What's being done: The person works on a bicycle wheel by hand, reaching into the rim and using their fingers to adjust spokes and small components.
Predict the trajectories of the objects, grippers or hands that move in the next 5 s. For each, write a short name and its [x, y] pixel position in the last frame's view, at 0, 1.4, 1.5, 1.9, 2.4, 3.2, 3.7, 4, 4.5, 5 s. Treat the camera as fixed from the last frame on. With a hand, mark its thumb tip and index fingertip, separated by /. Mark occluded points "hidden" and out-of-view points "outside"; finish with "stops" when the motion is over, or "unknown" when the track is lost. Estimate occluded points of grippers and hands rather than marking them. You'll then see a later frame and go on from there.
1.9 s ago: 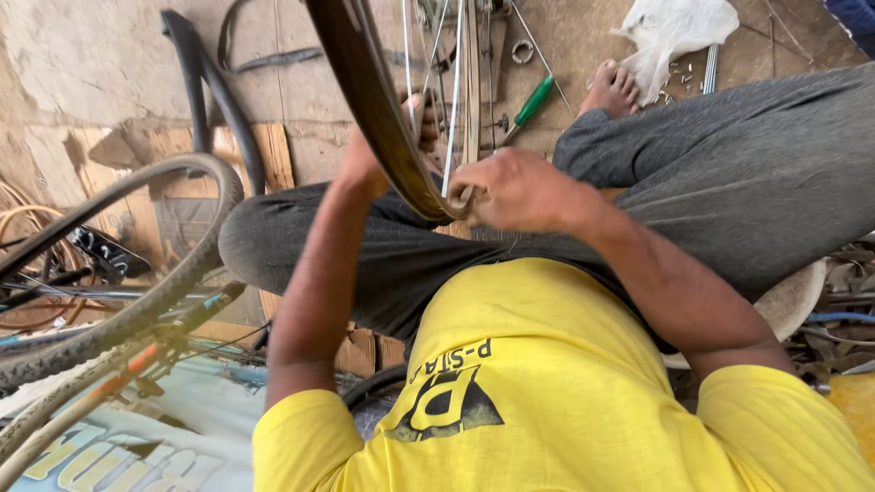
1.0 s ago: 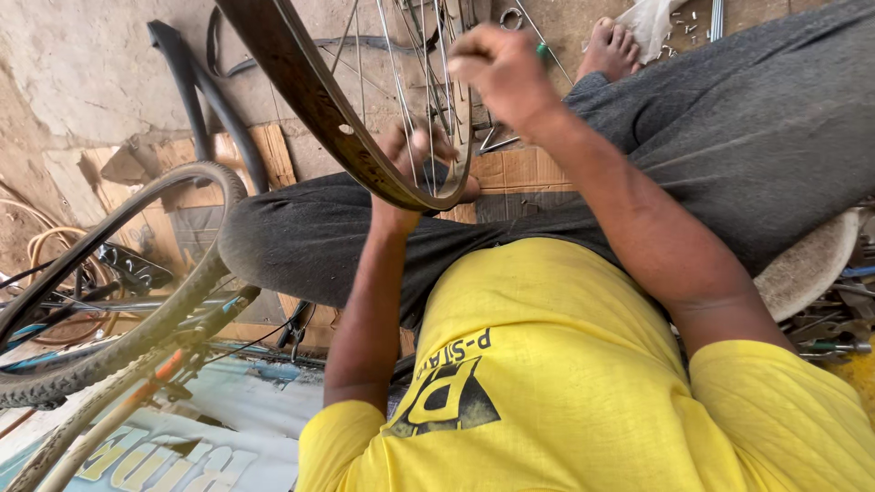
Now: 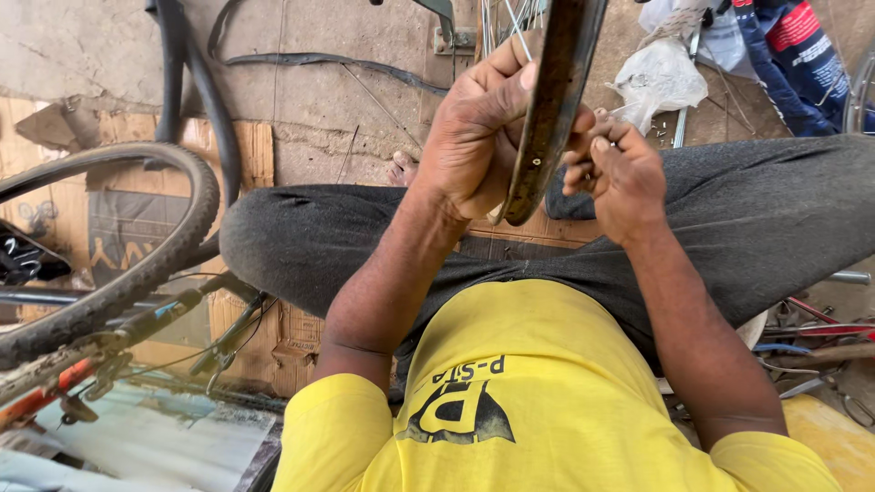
bicycle wheel with rusty rim: [544, 96] [526, 104] [524, 102] [519, 98] [524, 106] [532, 85] [530, 59] [533, 50] [524, 94] [530, 82]
small silver spoke nipple: [611, 144] [563, 140] [542, 124] [656, 107] [524, 130] hidden hidden hidden hidden hidden
left hand: [525, 77]/[558, 63] [515, 70]/[548, 57] [514, 67]/[549, 60] [507, 72]/[535, 68] [507, 74]/[541, 56] [516, 76]/[536, 62] [505, 78]/[528, 60] [504, 81]/[532, 60] [505, 80]/[535, 60] [516, 75]/[537, 59]
right hand: [601, 139]/[590, 133] [591, 150]/[608, 153] [560, 131]/[572, 140] [666, 126]/[688, 109] [552, 117]/[535, 137] [509, 197]/[500, 181] [503, 189]/[499, 173] [487, 179]/[494, 171] [547, 105]/[542, 132] [531, 156]/[519, 159]

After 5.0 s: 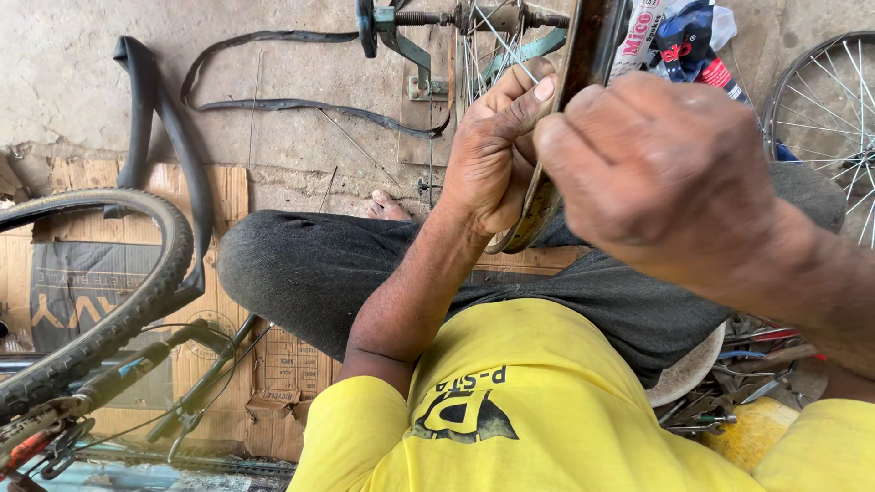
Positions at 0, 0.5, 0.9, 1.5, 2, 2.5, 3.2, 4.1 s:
bicycle wheel with rusty rim: [550, 89] [547, 82] [549, 87] [549, 86] [547, 125] [549, 118] [539, 117] [560, 98]
left hand: [539, 82]/[553, 71] [540, 84]/[556, 72] [533, 78]/[549, 72] [533, 73]/[556, 68] [534, 84]/[546, 58] [519, 55]/[560, 31] [521, 61]/[551, 53] [554, 37]/[590, 36]
right hand: [577, 135]/[571, 135] [571, 109]/[565, 108] [576, 127]/[564, 109] [561, 119]/[550, 109] [567, 80]/[568, 71] [565, 79]/[555, 40] [560, 95]/[538, 48] [623, 84]/[624, 89]

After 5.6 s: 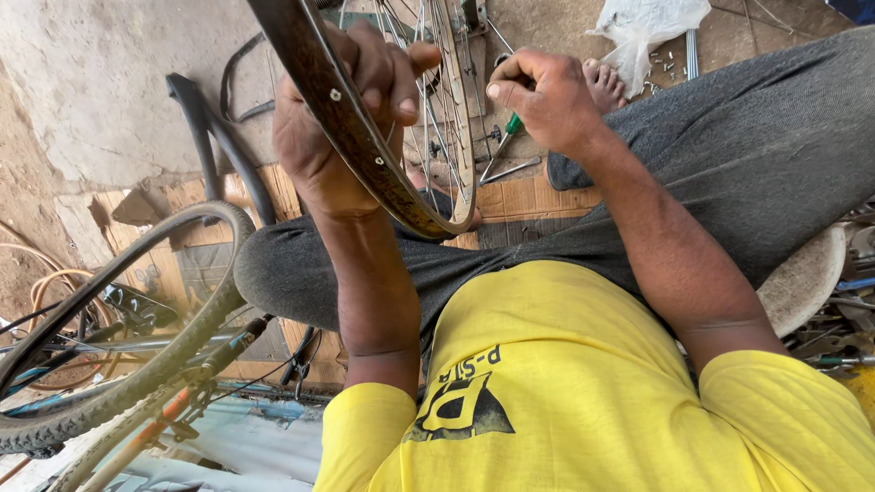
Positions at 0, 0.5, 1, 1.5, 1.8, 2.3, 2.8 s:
bicycle wheel with rusty rim: [383, 109] [382, 109] [405, 100] [412, 106] [389, 100] [391, 95] [411, 68]
small silver spoke nipple: [335, 94] [358, 128] hidden hidden hidden hidden hidden
left hand: [324, 94]/[349, 80] [342, 126]/[373, 122] [399, 93]/[402, 73] [411, 77]/[416, 56] [433, 67]/[422, 56] [419, 52]/[405, 53] [433, 56]/[428, 52]
right hand: [494, 87]/[498, 87] [478, 85]/[482, 89] [448, 93]/[446, 97] [445, 127]/[459, 129] [447, 145]/[458, 140] [438, 160]/[450, 155] [449, 157]/[457, 156]

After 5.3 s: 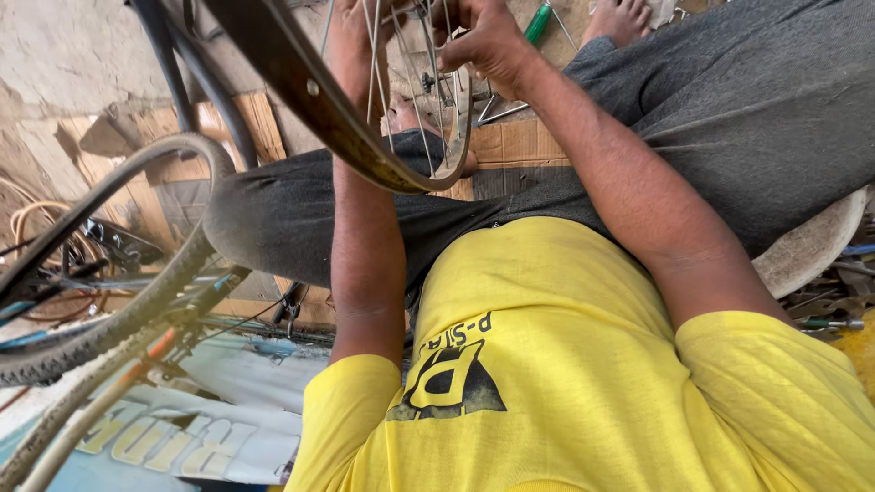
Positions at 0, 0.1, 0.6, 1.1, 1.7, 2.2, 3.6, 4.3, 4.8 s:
bicycle wheel with rusty rim: [369, 82] [362, 74] [353, 73] [362, 73] [355, 68] [363, 81] [358, 98] [363, 87] [338, 72]
small silver spoke nipple: hidden hidden hidden hidden hidden hidden [572, 59] [467, 135] hidden
left hand: outside outside outside outside outside outside [302, 50]/[367, 1] [337, 70]/[402, 42] [335, 74]/[388, 38]
right hand: [437, 63]/[434, 26] [432, 59]/[429, 16] [406, 23]/[432, 15] [433, 28]/[429, 6] [442, 9]/outside outside/[443, 11] [574, 65]/[556, 43] [502, 138]/[487, 120] [328, 140]/[345, 180]

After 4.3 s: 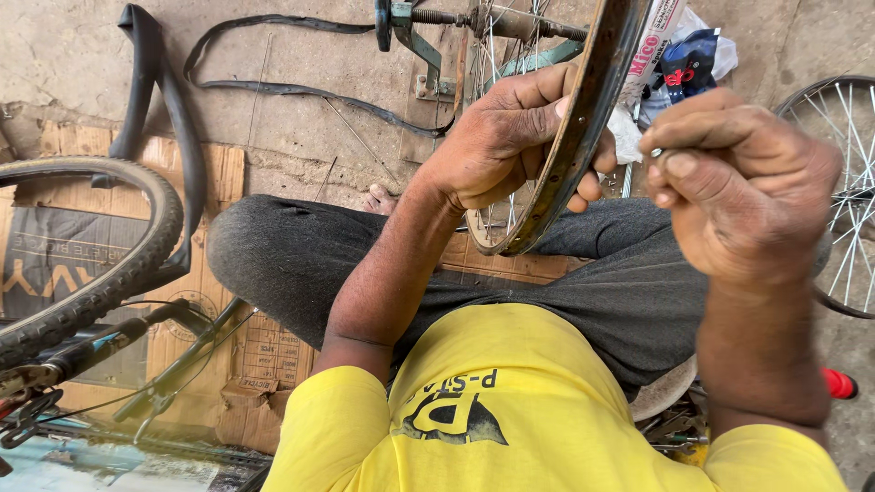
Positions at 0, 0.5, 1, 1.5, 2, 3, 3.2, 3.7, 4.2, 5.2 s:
bicycle wheel with rusty rim: [561, 116] [549, 101] [541, 109] [548, 107] [549, 114] [545, 101] [545, 97] [556, 69] [562, 70] [552, 92]
left hand: [564, 98]/[599, 102] [558, 100]/[597, 96] [563, 93]/[585, 113] [571, 99]/[586, 129] [565, 100]/[582, 123] [546, 154]/[569, 168] [548, 152]/[565, 165] [552, 151]/[582, 151] [559, 144]/[583, 159] [577, 164]/[573, 186]
right hand: [681, 156]/[684, 142] [572, 126]/[568, 154] [577, 125]/[561, 136] [575, 127]/[561, 134] [562, 141]/[554, 143] [553, 196]/[533, 171] [546, 197]/[527, 171] [557, 178]/[540, 155] [558, 192]/[551, 168] unknown

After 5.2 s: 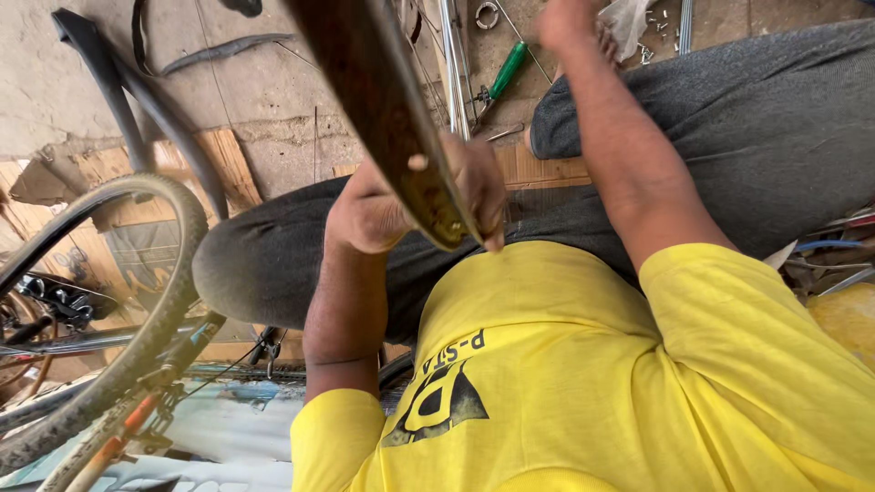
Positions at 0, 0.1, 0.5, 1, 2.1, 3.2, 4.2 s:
bicycle wheel with rusty rim: [396, 109] [396, 90] [408, 55] [402, 135] [355, 144] [307, 169] [313, 142]
left hand: [449, 203]/[466, 213] [463, 207]/[468, 215] [441, 169]/[467, 179] [414, 167]/[441, 179] [285, 111]/[225, 25] [305, 193]/[237, 104] [334, 186]/[263, 117]

